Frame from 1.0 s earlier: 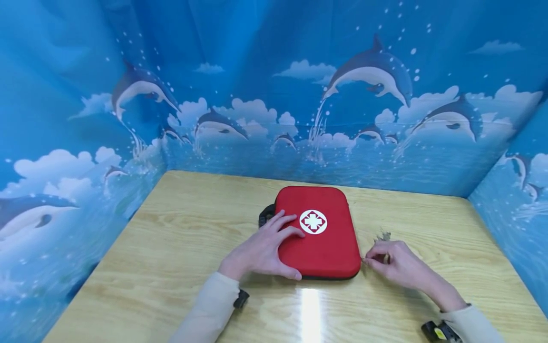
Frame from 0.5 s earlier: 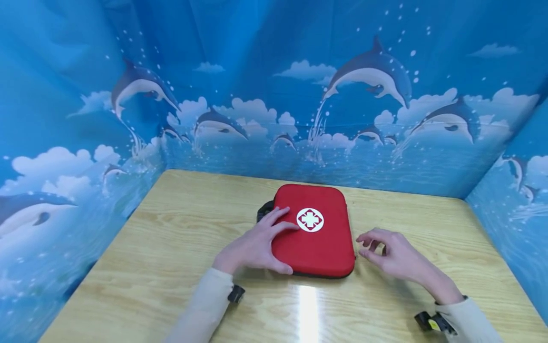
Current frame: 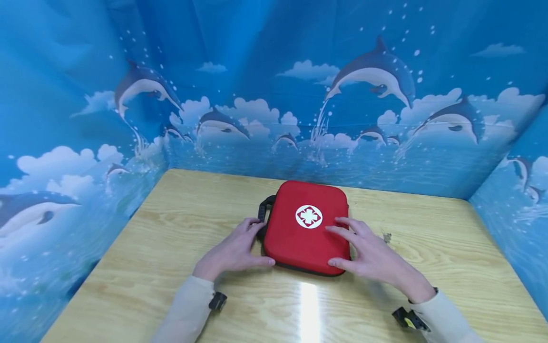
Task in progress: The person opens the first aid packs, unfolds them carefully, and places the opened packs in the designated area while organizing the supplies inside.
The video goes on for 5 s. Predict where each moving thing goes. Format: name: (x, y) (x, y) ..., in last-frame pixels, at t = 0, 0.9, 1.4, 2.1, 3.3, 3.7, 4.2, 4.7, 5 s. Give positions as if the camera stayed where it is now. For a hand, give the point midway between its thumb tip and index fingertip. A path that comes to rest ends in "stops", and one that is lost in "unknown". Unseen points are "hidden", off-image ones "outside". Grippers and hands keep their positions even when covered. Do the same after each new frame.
red first aid case: (307, 228) (313, 220) (320, 220) (331, 222) (345, 223) (347, 225) stops
left hand: (269, 241) (291, 222) (314, 217) (309, 218) (273, 238) (273, 236) unknown
right hand: (326, 246) (325, 245) (330, 232) (362, 230) (431, 234) (438, 241) (442, 249) (438, 260) (435, 260)

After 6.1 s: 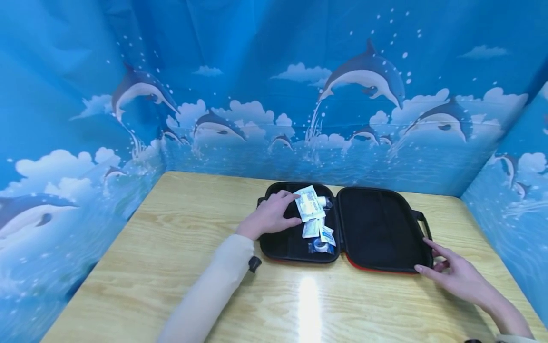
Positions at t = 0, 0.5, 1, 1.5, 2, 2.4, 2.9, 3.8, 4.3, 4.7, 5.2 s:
teal and white sachet: (309, 204) (309, 203) (314, 204) (313, 197) (297, 203) (292, 208) (280, 210) (278, 213) (283, 220) (293, 224) (302, 225)
left hand: (300, 208) (309, 212) (311, 213) (307, 200) (295, 187) (291, 195) (276, 201) (272, 204) (279, 210) (284, 209) (292, 208)

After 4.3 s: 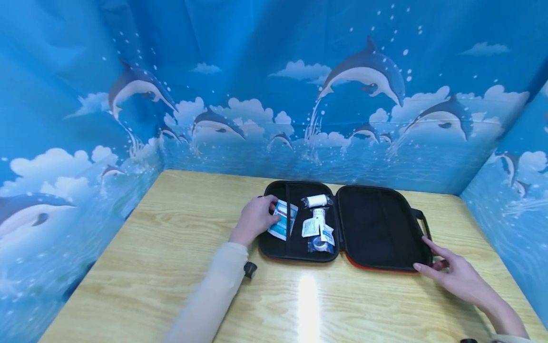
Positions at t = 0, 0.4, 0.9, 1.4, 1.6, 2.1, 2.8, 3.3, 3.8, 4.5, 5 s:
teal and white sachet: (283, 219) (292, 223) (302, 225) (305, 228) stops
small white wipe packet: (310, 228) (310, 228) (310, 228) (310, 228) (310, 228) (313, 229) (303, 224) (279, 215) stops
left hand: (278, 209) (284, 207) (291, 207) (299, 214) (306, 217) (310, 226) (303, 222) (280, 208) (276, 210) (275, 209) (281, 211)

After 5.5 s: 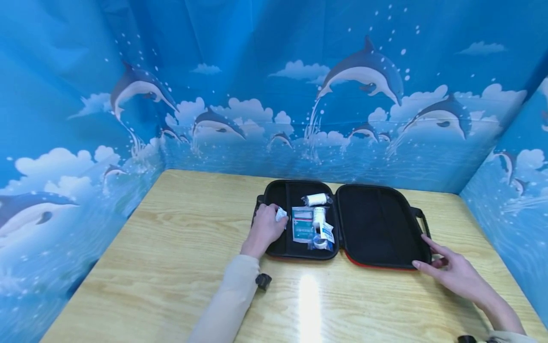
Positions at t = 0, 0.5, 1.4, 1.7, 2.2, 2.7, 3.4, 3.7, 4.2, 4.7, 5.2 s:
small white and blue wipe packet: (327, 232) (327, 232) (327, 232) (327, 232) (328, 232) (324, 224) (284, 200) (279, 205) (279, 209) (283, 214) (290, 216)
left hand: (281, 213) (282, 213) (294, 214) (303, 215) (323, 228) (322, 225) (279, 196) (274, 199) (274, 204) (278, 210) (282, 212)

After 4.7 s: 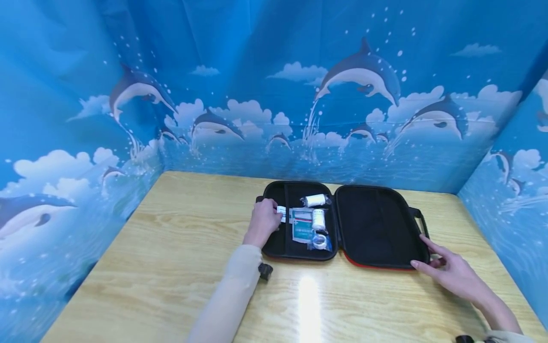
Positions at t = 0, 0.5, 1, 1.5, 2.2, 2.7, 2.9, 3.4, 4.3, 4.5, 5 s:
small white and blue wipe packet: (282, 214) (289, 217) (292, 217) (294, 219) stops
left hand: (277, 211) (281, 213) (284, 213) (286, 217) (285, 211) (286, 208) (287, 207) (288, 209) (278, 213) (270, 220) (270, 228)
right hand: (416, 248) (416, 248) (417, 247) (417, 246) (417, 247) (416, 247) (416, 247) (416, 248) (417, 248) (417, 248) (406, 238)

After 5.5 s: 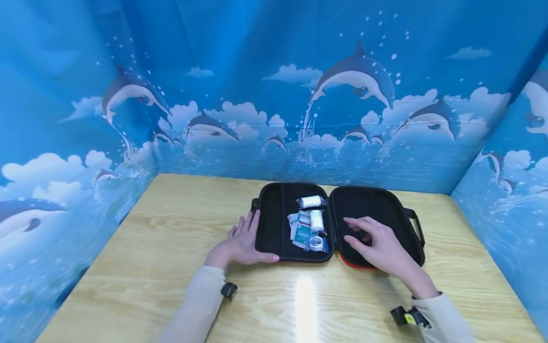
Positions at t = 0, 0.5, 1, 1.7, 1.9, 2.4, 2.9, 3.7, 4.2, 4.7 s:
wrapped white gauze roll: (317, 220) (317, 220) (317, 220) (310, 223) (310, 222) (314, 211) (340, 209) (393, 222) (394, 226) (391, 226)
right hand: (345, 229) (316, 218) (311, 223) (308, 224) (307, 224) (314, 214) (341, 213) (393, 226) (394, 231) (393, 231)

